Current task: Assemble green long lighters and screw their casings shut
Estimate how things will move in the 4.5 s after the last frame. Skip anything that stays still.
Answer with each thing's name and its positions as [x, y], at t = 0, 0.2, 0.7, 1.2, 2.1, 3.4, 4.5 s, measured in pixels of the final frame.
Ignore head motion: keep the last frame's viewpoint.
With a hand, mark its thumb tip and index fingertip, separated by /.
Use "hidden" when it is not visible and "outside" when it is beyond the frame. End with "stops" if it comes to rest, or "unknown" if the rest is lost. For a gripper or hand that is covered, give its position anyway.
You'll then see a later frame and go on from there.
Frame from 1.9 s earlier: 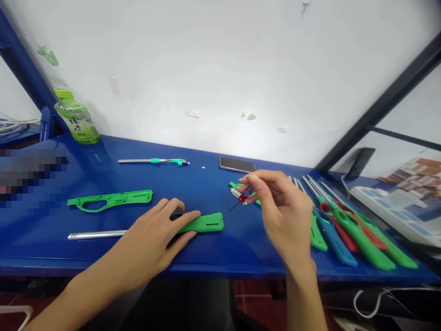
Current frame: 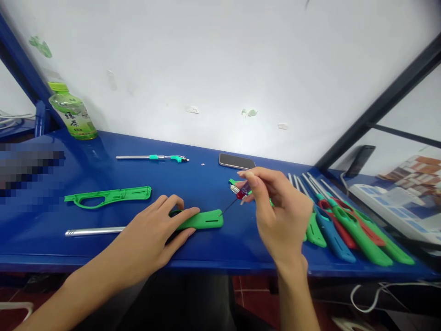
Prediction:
small screwdriver with red and clear handle: [240, 195] [240, 194] [238, 194] [229, 199] hidden [238, 192] [230, 196]
left hand: [192, 226]/[201, 211] [192, 227]/[200, 211] [192, 227]/[201, 211] [192, 228]/[200, 212] [191, 227]/[197, 220] [192, 227]/[200, 211] [192, 227]/[201, 211]
right hand: [250, 178]/[243, 177] [250, 177]/[241, 177] [248, 178]/[239, 176] [229, 189]/[219, 192] [224, 195]/[219, 208] [242, 178]/[238, 178] [235, 186]/[218, 176]

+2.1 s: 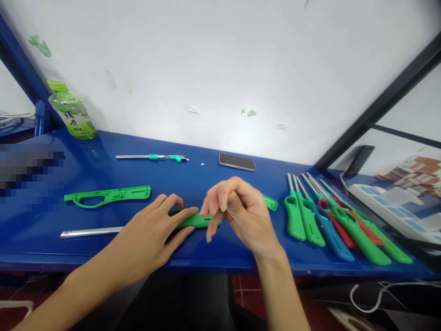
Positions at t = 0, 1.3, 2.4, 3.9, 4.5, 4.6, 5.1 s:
small screwdriver with red and clear handle: hidden [236, 191] [229, 194] stops
left hand: [190, 226]/[196, 219] [191, 226]/[199, 210] stops
right hand: [222, 193]/[218, 207] [241, 178]/[237, 177] [233, 185]/[216, 175] [228, 184]/[220, 173] [232, 188]/[226, 181] [238, 185]/[224, 170] [234, 188]/[219, 171]

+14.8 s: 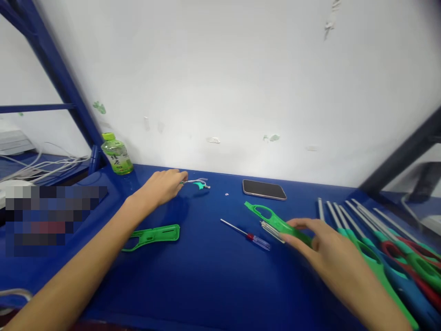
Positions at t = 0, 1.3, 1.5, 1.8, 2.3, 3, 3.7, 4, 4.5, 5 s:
green lighter casing half with inner ribs: [150, 236] [171, 266] [212, 288] [218, 271] [225, 278] [229, 283] stops
green lighter casing cover half: [277, 222] [217, 244] stops
lighter mechanism with metal tube and teal trigger: [181, 183] [90, 210] [119, 217] [159, 240] [174, 261] [181, 264] [186, 262] stops
left hand: [182, 188]/[183, 182] [93, 212]/[113, 199] [121, 222]/[137, 209] [160, 242]/[173, 237] [181, 258]/[188, 262] [180, 260]/[191, 268] [178, 256]/[194, 269] [181, 256]/[195, 266] stops
right hand: [282, 234]/[285, 227] [185, 280]/[179, 268] [231, 307]/[220, 286] [237, 284]/[228, 270] [242, 289]/[234, 263] [242, 291]/[233, 271] [244, 291]/[235, 280] [244, 290]/[235, 280] [244, 291]/[235, 284] [244, 291]/[235, 286]

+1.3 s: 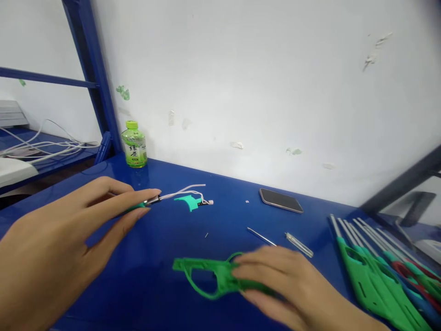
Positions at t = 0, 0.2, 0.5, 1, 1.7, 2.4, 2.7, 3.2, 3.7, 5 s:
green lighter casing half with inner ribs: [231, 277] [260, 303] [266, 284] [273, 292] [277, 297] [281, 295] [280, 295] [280, 294] [281, 295] [284, 295]
lighter mechanism with metal tube and teal trigger: [141, 204] [168, 215] [211, 245] [218, 269] [219, 274] [229, 272] [230, 273] [230, 272] [231, 271] [235, 271]
left hand: [144, 207]/[159, 194] [170, 221]/[180, 207] [209, 247]/[217, 242] [223, 266]/[225, 271] [216, 268]/[223, 278] [218, 265]/[232, 279] [222, 264]/[233, 276] [223, 265]/[234, 276] [220, 261]/[236, 275] [250, 282]/[248, 289]
right hand: [243, 293]/[228, 279] [278, 325]/[262, 301] [287, 299]/[268, 282] [285, 305]/[275, 276] [286, 306]/[276, 285] [289, 308]/[281, 295] [289, 306]/[280, 294] [290, 307]/[280, 299] [290, 307]/[281, 301] [294, 314]/[287, 299]

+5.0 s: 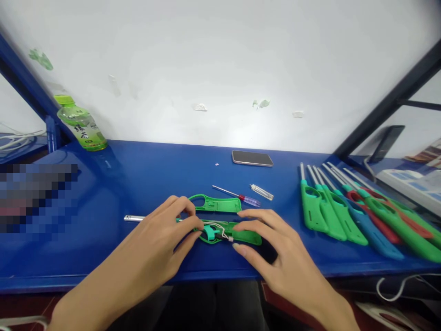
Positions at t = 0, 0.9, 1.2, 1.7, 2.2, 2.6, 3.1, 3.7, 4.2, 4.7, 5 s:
lighter mechanism with metal tube and teal trigger: [180, 221] [183, 223] [184, 221] [184, 222] [184, 222] [183, 222] [179, 219] [178, 225] [179, 228] [173, 229] [173, 229]
left hand: [197, 227]/[201, 233] [202, 219]/[202, 225] [204, 218]/[203, 225] [202, 222]/[202, 228] [206, 224]/[206, 228] [208, 224]/[204, 234] [194, 227]/[208, 235] [199, 231]/[207, 239] [191, 218]/[201, 216] [168, 196]/[170, 199] [166, 196]/[165, 202]
right hand: [238, 243]/[234, 234] [230, 237]/[226, 236] [233, 235]/[228, 233] [232, 240]/[227, 239] [231, 242]/[229, 243] [231, 238]/[229, 244] [233, 245]/[226, 239] [236, 243]/[226, 241] [254, 209]/[250, 214] [263, 191]/[257, 186] [261, 194]/[255, 191]

